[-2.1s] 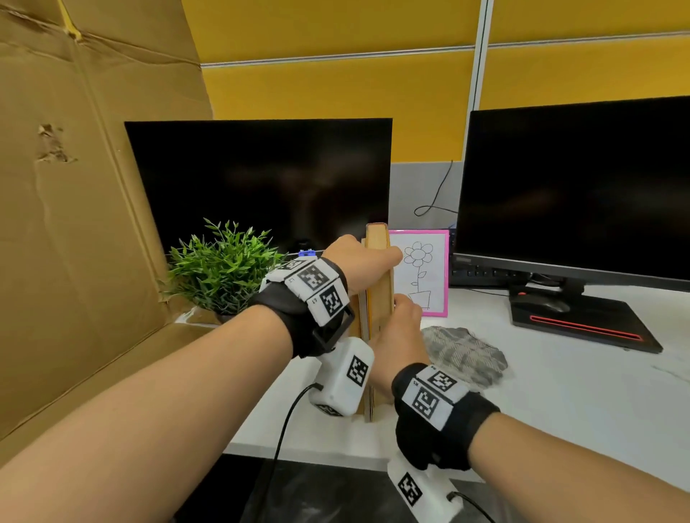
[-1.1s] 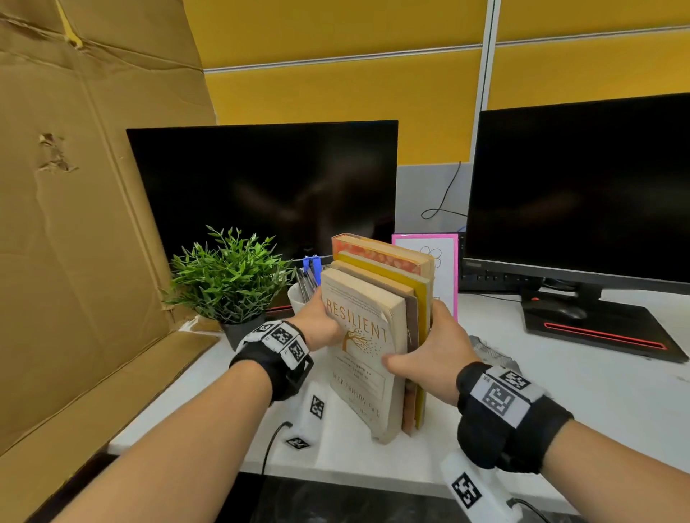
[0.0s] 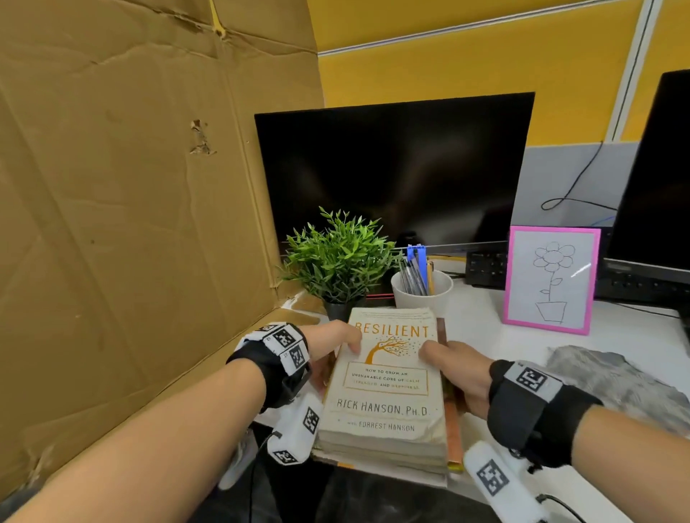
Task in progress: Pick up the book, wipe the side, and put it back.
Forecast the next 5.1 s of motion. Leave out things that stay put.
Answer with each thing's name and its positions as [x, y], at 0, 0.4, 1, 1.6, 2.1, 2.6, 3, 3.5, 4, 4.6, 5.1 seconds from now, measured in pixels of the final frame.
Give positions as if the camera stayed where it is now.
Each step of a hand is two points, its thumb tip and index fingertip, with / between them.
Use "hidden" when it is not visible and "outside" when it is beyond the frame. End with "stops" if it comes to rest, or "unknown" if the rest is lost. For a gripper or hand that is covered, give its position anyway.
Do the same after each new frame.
stack of books: [388, 388] [400, 386] [386, 377] [386, 377] [386, 377] [386, 377] [386, 377] [386, 377] [376, 376] [339, 361] [336, 360]
small potted green plant: [340, 264] [340, 264] [340, 264] [345, 265] [343, 267] [301, 261] [294, 262] stops
left hand: [355, 357]/[362, 363] [373, 353]/[380, 340] [354, 326]/[329, 318] [365, 308]/[338, 303] [357, 305]/[339, 297] [318, 291]/[288, 282] [315, 294]/[281, 285] [302, 317]/[285, 327] [369, 340]/[349, 353] [319, 327]/[307, 349] [307, 405]/[318, 360]
right hand: [417, 354]/[408, 368] [437, 349]/[431, 358] [422, 346]/[429, 327] [419, 348]/[420, 333] [417, 347]/[418, 332] [404, 346]/[405, 333] [402, 345]/[404, 333] [401, 347]/[421, 336] [395, 357]/[404, 376] [356, 348]/[379, 358] [350, 359]/[373, 360]

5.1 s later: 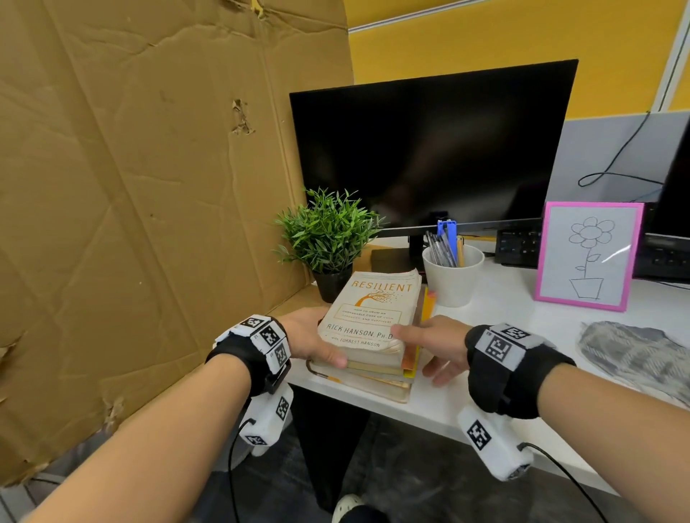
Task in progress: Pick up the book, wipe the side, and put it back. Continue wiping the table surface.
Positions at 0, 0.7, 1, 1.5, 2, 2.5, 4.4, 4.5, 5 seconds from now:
stack of books: [372, 329] [371, 328] [373, 327] [374, 326] [371, 326] [337, 320] stops
gray cloth: [638, 358] [638, 358] [638, 358] [638, 358] [638, 358] [606, 356] [657, 325] [662, 347] outside
left hand: [347, 368]/[354, 329] [327, 363]/[336, 336] [324, 367]/[328, 338] [322, 367]/[326, 331] [335, 349]/[325, 282] [479, 302]/[461, 292] [593, 373]/[589, 328] [595, 370]/[593, 326] [653, 419]/[646, 351]
right hand: [387, 326]/[407, 331] [393, 380]/[404, 353] [386, 386]/[410, 367] [388, 395]/[412, 365] [411, 381]/[424, 352] [630, 366]/[627, 354] outside/[684, 312] outside outside

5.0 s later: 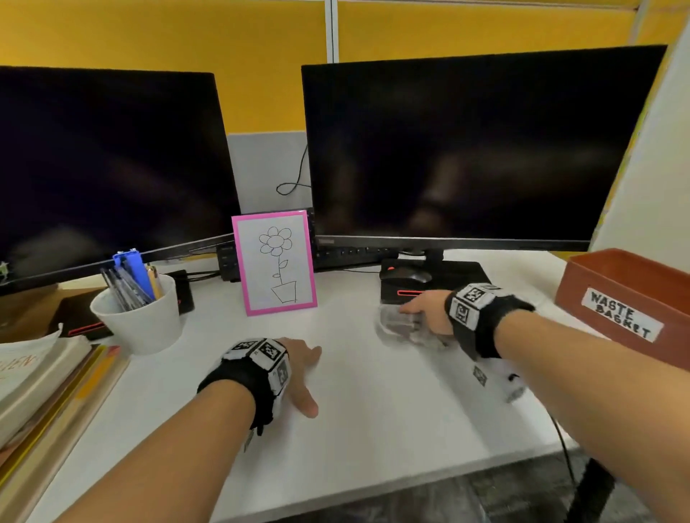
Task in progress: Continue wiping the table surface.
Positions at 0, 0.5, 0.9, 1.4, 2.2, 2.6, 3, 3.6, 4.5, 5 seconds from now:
gray cloth: [404, 326] [417, 357] [442, 411] [494, 302] [393, 294] [442, 285] [478, 307] [495, 301] [512, 305] [507, 341]
left hand: [316, 409]/[321, 341] [311, 406]/[320, 334] [326, 397]/[319, 337] [409, 343]/[402, 301] [366, 338]/[354, 319] [375, 336]/[369, 299] [387, 324]/[379, 287] [408, 319]/[410, 289] [402, 326]/[405, 294] [415, 339]/[410, 288]
right hand: [422, 321]/[398, 312] [437, 355]/[407, 341] [466, 394]/[420, 389] [503, 306]/[486, 301] [404, 307]/[395, 295] [434, 293]/[442, 291] [487, 308]/[483, 307] [506, 298]/[491, 298] [513, 308]/[498, 309] [517, 332]/[486, 339]

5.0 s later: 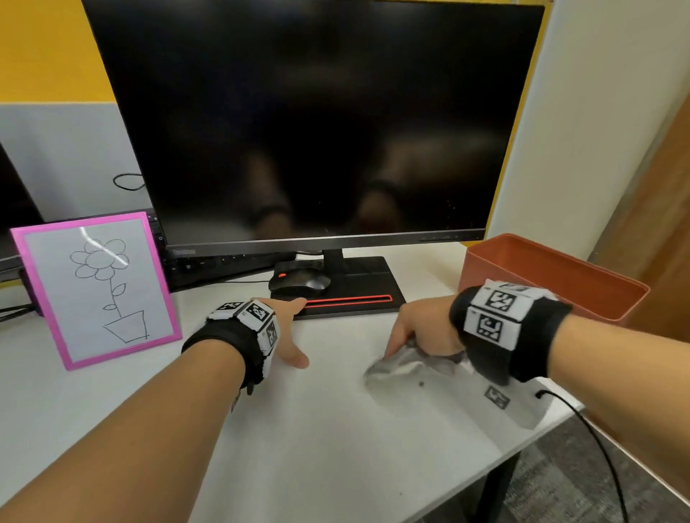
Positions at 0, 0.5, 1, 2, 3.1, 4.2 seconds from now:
gray cloth: [404, 364] [404, 292] [422, 340] [460, 354] [383, 393] outside
left hand: [308, 366]/[303, 298] [321, 375]/[317, 299] [323, 381]/[316, 316] [315, 450]/[314, 370] [258, 453]/[255, 396] [230, 484]/[237, 402]
right hand: [417, 343]/[387, 355] [418, 307]/[413, 296] [426, 342]/[412, 332] [473, 380]/[449, 354] [391, 425]/[369, 385] outside

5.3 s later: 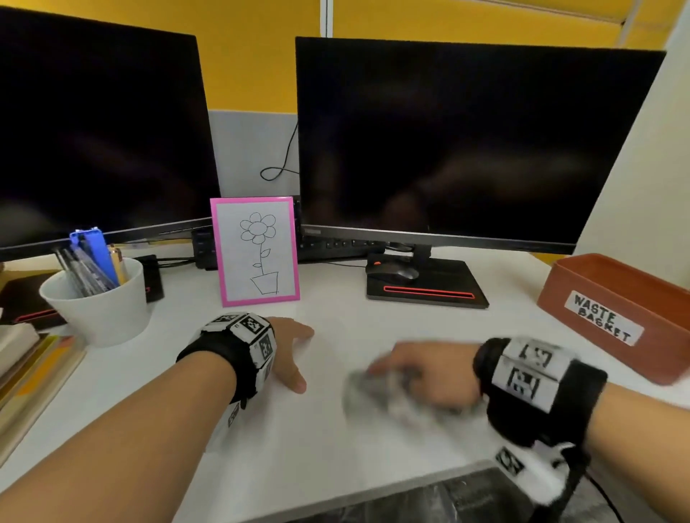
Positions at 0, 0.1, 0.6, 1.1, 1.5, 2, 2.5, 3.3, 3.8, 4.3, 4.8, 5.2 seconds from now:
gray cloth: [379, 398] [409, 320] [407, 300] [380, 293] [462, 306] [416, 276] [346, 279] [384, 291] [490, 277] [497, 306] [496, 324] [487, 318]
black computer mouse: [392, 271] [392, 271] [392, 271] [392, 271] [407, 269] [361, 268] [327, 250] [367, 265] [406, 275] [409, 275] [393, 275] [393, 275]
left hand: [302, 385]/[310, 324] [304, 376]/[311, 314] [347, 342]/[342, 294] [344, 283]/[345, 269] [399, 278]/[405, 253] [356, 279]/[374, 256] [313, 258]/[337, 234] [360, 271]/[375, 253] [394, 277]/[412, 265] [408, 279]/[422, 256] [398, 294]/[400, 293] [371, 320]/[378, 312]
right hand: [410, 373]/[363, 369] [412, 328]/[385, 309] [418, 304]/[411, 291] [392, 305]/[376, 285] [467, 303]/[436, 297] [419, 280]/[408, 275] [351, 287]/[354, 285] [399, 304]/[390, 289] [505, 287]/[488, 284] [517, 320]/[498, 313] [505, 331]/[493, 325] [501, 324]/[482, 317]

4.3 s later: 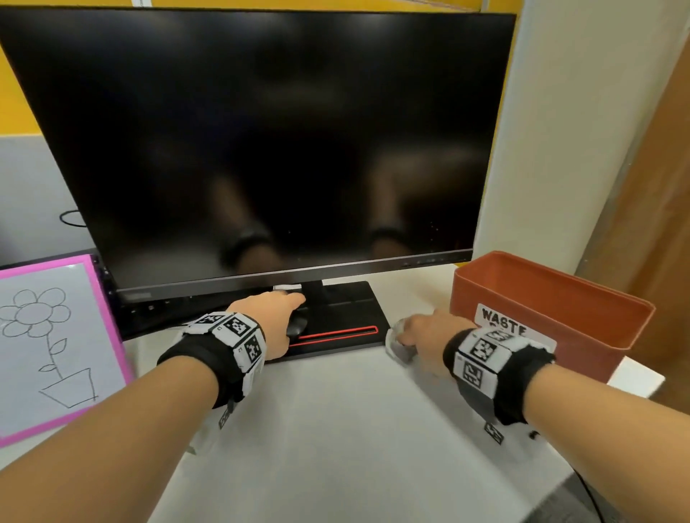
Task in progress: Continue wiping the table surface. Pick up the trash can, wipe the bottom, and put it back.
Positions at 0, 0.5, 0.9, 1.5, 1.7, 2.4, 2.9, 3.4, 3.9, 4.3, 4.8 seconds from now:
gray cloth: [400, 343] [401, 368] [389, 365] [379, 518] [465, 455] [577, 403] [671, 410] [544, 379] [508, 366] [526, 369] [482, 426]
black computer mouse: [294, 321] [273, 327] [273, 327] [273, 327] [273, 327] [273, 327] [273, 327] hidden hidden hidden hidden
red-brown waste basket: [550, 315] [550, 315] [550, 315] [550, 315] [550, 315] [555, 313] [596, 285] [638, 226] [627, 232] [621, 224] [553, 254]
left hand: [289, 331]/[306, 293] [270, 362]/[273, 359] [232, 414]/[249, 391] [246, 474]/[265, 441] [241, 469]/[263, 438] [526, 333]/[540, 292] [555, 280]/[553, 279] [566, 221]/[595, 227] [559, 223]/[577, 228] [548, 214]/[550, 218] [492, 235]/[496, 247]
right hand: [423, 359]/[404, 349] [412, 378]/[400, 368] [405, 372]/[385, 363] outside/[368, 497] [492, 464]/[432, 424] [585, 398]/[569, 405] outside/[652, 409] [548, 390]/[534, 374] [529, 389]/[491, 371] [527, 378]/[510, 360] [512, 434]/[467, 401]

